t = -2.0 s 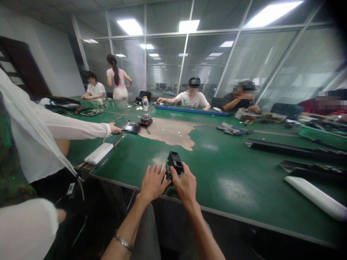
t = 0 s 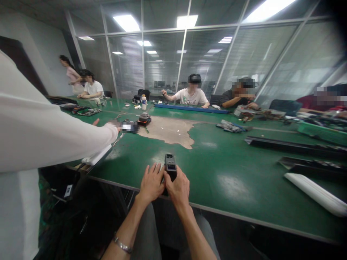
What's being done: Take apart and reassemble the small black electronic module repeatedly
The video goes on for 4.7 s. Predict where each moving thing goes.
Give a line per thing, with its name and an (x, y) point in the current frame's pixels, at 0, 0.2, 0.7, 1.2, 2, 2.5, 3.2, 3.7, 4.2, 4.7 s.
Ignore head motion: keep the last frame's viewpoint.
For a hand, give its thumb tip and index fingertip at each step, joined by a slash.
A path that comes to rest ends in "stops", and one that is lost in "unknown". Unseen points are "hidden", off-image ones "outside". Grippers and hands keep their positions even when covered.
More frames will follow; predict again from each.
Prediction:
black plastic module casing: (171, 165) (172, 161) (187, 160) (189, 170) (190, 171) (189, 171) (184, 163) (173, 160) (170, 165) (170, 167)
right hand: (167, 171)/(171, 167) (169, 168)/(172, 163) (183, 167)/(189, 160) (188, 176)/(194, 170) (185, 177)/(202, 171) (185, 177)/(195, 172) (181, 169)/(189, 164) (170, 165)/(177, 161) (166, 169)/(175, 164) (166, 172)/(174, 166)

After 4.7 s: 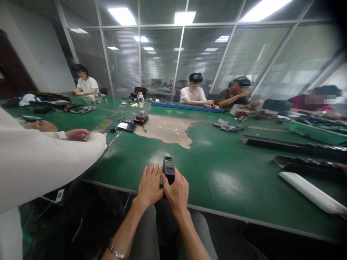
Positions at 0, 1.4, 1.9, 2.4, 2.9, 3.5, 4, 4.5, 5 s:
black plastic module casing: (169, 168) (173, 161) (185, 165) (186, 170) (186, 171) (185, 170) (175, 160) (170, 164) (169, 168)
right hand: (165, 175)/(173, 167) (169, 169)/(177, 162) (182, 173)/(188, 165) (185, 176)/(191, 171) (182, 179)/(197, 171) (183, 176)/(189, 170) (172, 167)/(178, 161) (166, 168)/(172, 166) (165, 174)/(174, 167)

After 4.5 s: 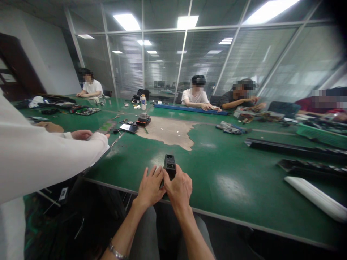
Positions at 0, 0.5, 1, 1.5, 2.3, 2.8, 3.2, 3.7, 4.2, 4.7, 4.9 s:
black plastic module casing: (170, 165) (169, 169) (169, 169) (169, 169) (171, 162) (181, 163) (183, 168) (184, 171) (183, 172) (183, 172) (183, 169)
right hand: (166, 169)/(172, 167) (165, 175)/(174, 168) (163, 175)/(176, 167) (164, 176)/(171, 170) (167, 169)/(173, 163) (177, 169)/(183, 164) (180, 173)/(187, 168) (180, 177)/(188, 172) (179, 179)/(195, 171) (180, 178)/(189, 171) (180, 175)/(188, 168)

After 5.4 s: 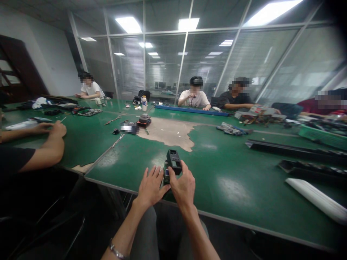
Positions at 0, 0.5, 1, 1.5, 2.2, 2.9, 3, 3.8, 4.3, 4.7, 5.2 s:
black plastic module casing: (174, 160) (171, 164) (170, 166) (169, 169) (169, 170) (169, 164) (170, 163) (188, 165) (190, 174) stops
right hand: (172, 168)/(181, 160) (168, 169)/(176, 163) (166, 171)/(175, 165) (165, 175)/(173, 168) (165, 175)/(171, 171) (166, 171)/(172, 166) (167, 170)/(173, 165) (184, 171)/(191, 166) (186, 180)/(196, 175) (185, 181)/(203, 173) (186, 179)/(194, 176)

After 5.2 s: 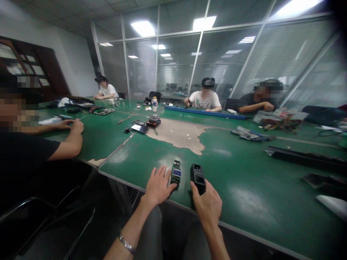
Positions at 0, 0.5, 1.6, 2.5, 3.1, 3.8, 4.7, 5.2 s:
black plastic module casing: (198, 177) (185, 163) (176, 170) (177, 170) (177, 166) (190, 167) (194, 175) (193, 176)
right hand: (194, 182)/(202, 180) (183, 169)/(189, 165) (171, 175)/(183, 168) (171, 175)/(180, 170) (173, 171)/(178, 167) (185, 172)/(194, 166) (190, 178)/(198, 175) (187, 181)/(204, 176)

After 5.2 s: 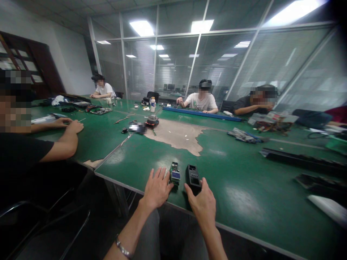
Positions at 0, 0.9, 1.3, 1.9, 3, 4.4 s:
black plastic module casing: (193, 178) (192, 173) (180, 166) (175, 169) (174, 173) (176, 169)
right hand: (187, 183)/(203, 177) (187, 178)/(195, 174) (176, 170)/(184, 167) (170, 172)/(178, 171) (170, 180)/(181, 173) (171, 172)/(178, 171)

